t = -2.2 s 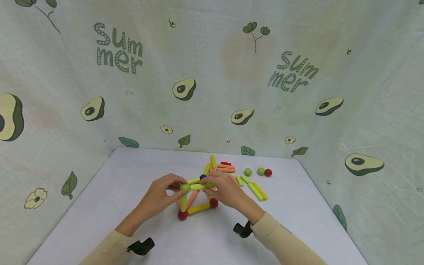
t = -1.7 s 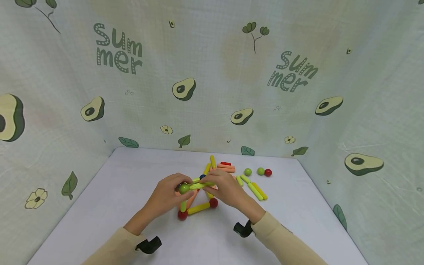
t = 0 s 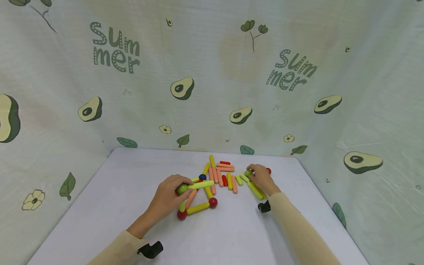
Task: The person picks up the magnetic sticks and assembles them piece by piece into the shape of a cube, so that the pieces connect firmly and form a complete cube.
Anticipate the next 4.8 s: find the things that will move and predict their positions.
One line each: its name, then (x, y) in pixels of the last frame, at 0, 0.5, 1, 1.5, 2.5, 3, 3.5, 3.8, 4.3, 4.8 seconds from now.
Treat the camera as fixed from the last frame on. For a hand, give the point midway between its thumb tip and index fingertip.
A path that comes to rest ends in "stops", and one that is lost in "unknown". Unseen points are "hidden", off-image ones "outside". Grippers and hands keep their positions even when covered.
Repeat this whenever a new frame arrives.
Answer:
green magnetic ball: (248, 173) (231, 173) (219, 178) stops
long pink magnetic stick: (234, 184) (234, 184) (234, 184) (234, 184) (234, 184) (234, 185) (237, 187) (238, 185) (224, 189) (219, 191)
left hand: (193, 191) (193, 190) (192, 190) (196, 189) (210, 186) stops
right hand: (249, 175) (231, 175) (219, 182) (218, 183) (227, 179) (235, 184) (239, 189) (238, 188) (224, 192) (218, 194)

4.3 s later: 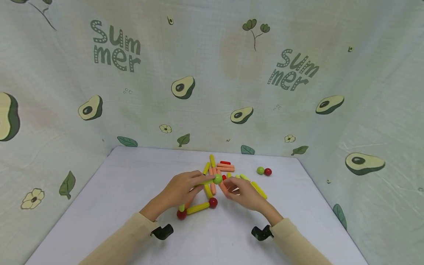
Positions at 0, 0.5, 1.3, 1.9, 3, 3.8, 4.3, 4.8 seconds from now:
long pink magnetic stick: (224, 189) (219, 191) (214, 192) (212, 194) (211, 193) (211, 190) hidden hidden
short lime magnetic stick: (239, 179) (239, 179) (239, 179) (239, 179) (239, 180) (215, 200) (193, 195) (187, 194)
left hand: (210, 186) (210, 186) (201, 187) (185, 194) (186, 191) stops
right hand: (224, 192) (219, 194) (214, 195) (212, 197) (241, 184) (217, 203) (193, 199) (185, 198)

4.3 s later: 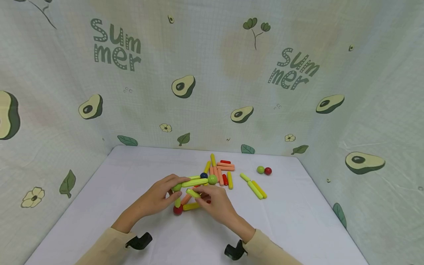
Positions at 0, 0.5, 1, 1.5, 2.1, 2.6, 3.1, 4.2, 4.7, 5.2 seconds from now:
long lime magnetic stick: (255, 190) (255, 190) (255, 190) (254, 191) (253, 192) (249, 195) (224, 203) (201, 202) (208, 200) (211, 199)
right hand: (193, 197) (186, 197) (192, 198) (245, 190) (255, 194) (251, 199) (225, 206) (200, 208) (206, 206) (208, 205)

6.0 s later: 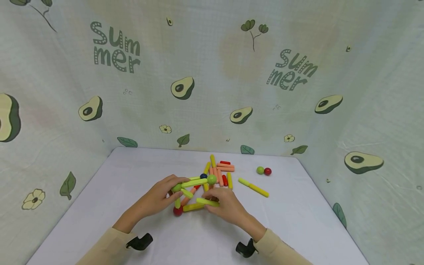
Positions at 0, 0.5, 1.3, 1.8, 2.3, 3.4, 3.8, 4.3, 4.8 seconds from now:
green magnetic ball: (212, 180) (212, 180) (211, 178) (211, 178) (211, 179) (197, 188) (198, 188) (195, 190) (182, 188)
long pink magnetic stick: hidden hidden hidden hidden (211, 192) (197, 200) (198, 200) (194, 202) (181, 202)
long lime magnetic stick: (195, 183) (195, 183) (195, 182) (195, 182) (196, 183) hidden hidden hidden (177, 169)
left hand: (186, 190) (186, 190) (186, 191) (186, 192) (186, 192) (193, 190) (195, 192) (196, 195) (185, 191)
right hand: (203, 205) (199, 203) (196, 203) (200, 200) (210, 203) (197, 208) (207, 186) (207, 193) (206, 203)

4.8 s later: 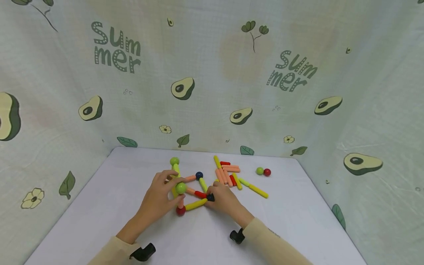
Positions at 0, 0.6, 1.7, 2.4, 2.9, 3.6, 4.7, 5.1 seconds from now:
green magnetic ball: (182, 188) (174, 185) stops
long pink magnetic stick: (181, 202) (174, 198) stops
short pink magnetic stick: (218, 189) (218, 189) (226, 190) (228, 193) (207, 185) (184, 183) stops
right hand: (205, 203) (201, 206) (224, 191) (225, 193) (208, 189) (185, 186) (222, 181) (239, 184)

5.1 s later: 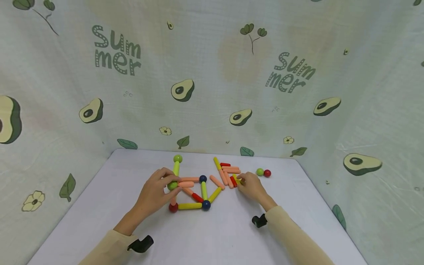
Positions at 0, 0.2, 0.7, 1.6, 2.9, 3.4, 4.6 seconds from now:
short pink magnetic stick: (186, 184) (187, 185) (186, 184) (186, 185) (231, 199) (231, 198) hidden
long yellow magnetic stick: (237, 180) (238, 180) (240, 185) (240, 185) (240, 185) (239, 184) (194, 183)
right hand: (239, 185) (240, 185) (243, 189) (196, 187) (235, 202) (242, 187) (197, 188)

